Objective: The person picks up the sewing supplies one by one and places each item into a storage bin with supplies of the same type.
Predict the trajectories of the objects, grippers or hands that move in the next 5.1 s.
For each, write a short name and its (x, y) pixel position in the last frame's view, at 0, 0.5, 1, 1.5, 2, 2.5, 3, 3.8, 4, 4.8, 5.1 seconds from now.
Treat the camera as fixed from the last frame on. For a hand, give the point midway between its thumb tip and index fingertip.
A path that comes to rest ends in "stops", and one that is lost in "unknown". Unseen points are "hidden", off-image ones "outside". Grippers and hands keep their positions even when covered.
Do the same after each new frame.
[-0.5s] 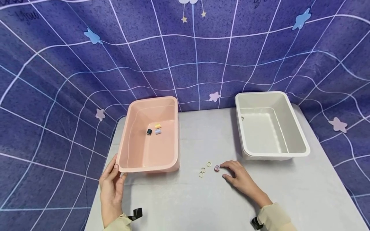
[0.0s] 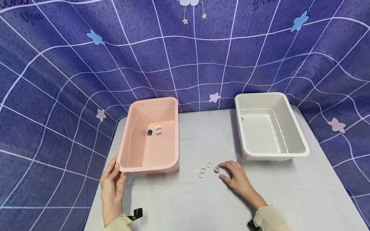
red thread spool: (217, 169) (217, 170) (217, 168) (208, 157) (199, 144) (188, 133) (172, 127) (148, 118) (149, 116) (149, 124) (150, 125)
right hand: (216, 170) (214, 171) (214, 169) (204, 159) (194, 145) (184, 134) (168, 128) (144, 120) (145, 118) (149, 124) (152, 126)

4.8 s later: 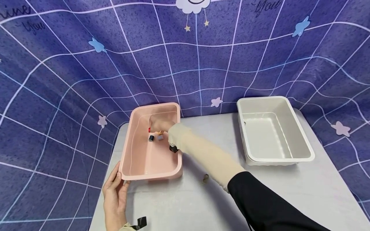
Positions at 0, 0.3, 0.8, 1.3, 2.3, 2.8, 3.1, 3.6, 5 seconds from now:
red thread spool: (150, 130) (152, 131) (155, 133) (158, 135) (161, 133) stops
left hand: (116, 167) (116, 168) (115, 168) (116, 168) (116, 167) (115, 167) (116, 167) (116, 166) (127, 149)
right hand: (151, 129) (154, 131) (156, 130) (156, 133) (155, 130) (154, 129) (150, 130) (148, 134) (218, 138)

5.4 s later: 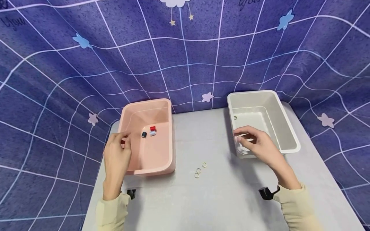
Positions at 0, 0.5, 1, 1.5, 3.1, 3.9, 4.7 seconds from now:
yellow thread spool: (145, 129) (145, 129) (145, 129) hidden (152, 124) stops
left hand: (125, 135) (134, 124) (140, 117) (142, 120) (144, 130) (149, 121) (161, 119)
right hand: (231, 135) (265, 136) (284, 140) (293, 142) (290, 144) (291, 146) (292, 142)

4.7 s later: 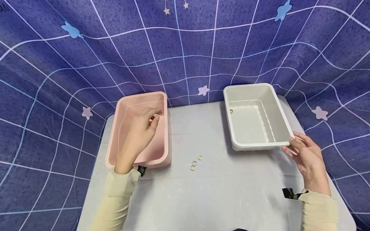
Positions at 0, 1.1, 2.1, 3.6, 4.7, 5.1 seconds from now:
gold thimble ring: (193, 168) (193, 168) (193, 168) (193, 168) (192, 167) (196, 160)
left hand: (156, 113) (182, 132) (195, 159) (191, 169) (189, 166) (192, 161)

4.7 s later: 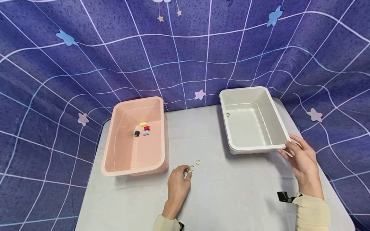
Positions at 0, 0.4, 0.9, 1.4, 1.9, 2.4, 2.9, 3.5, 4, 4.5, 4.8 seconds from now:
gold thimble ring: (190, 171) (193, 165) (204, 155) (213, 143) (222, 131) (233, 118) (243, 105) (251, 102) (254, 108) hidden hidden
left hand: (186, 170) (190, 165) (202, 155) (211, 143) (220, 132) (230, 118) (242, 105) (249, 103) (252, 108) (253, 114) (252, 120)

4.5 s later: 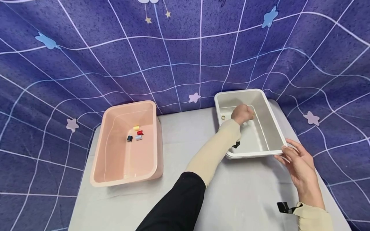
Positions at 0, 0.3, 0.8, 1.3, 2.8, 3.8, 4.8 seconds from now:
left hand: (249, 117) (248, 123) (247, 128) (247, 126) (251, 117) (230, 146) (195, 163)

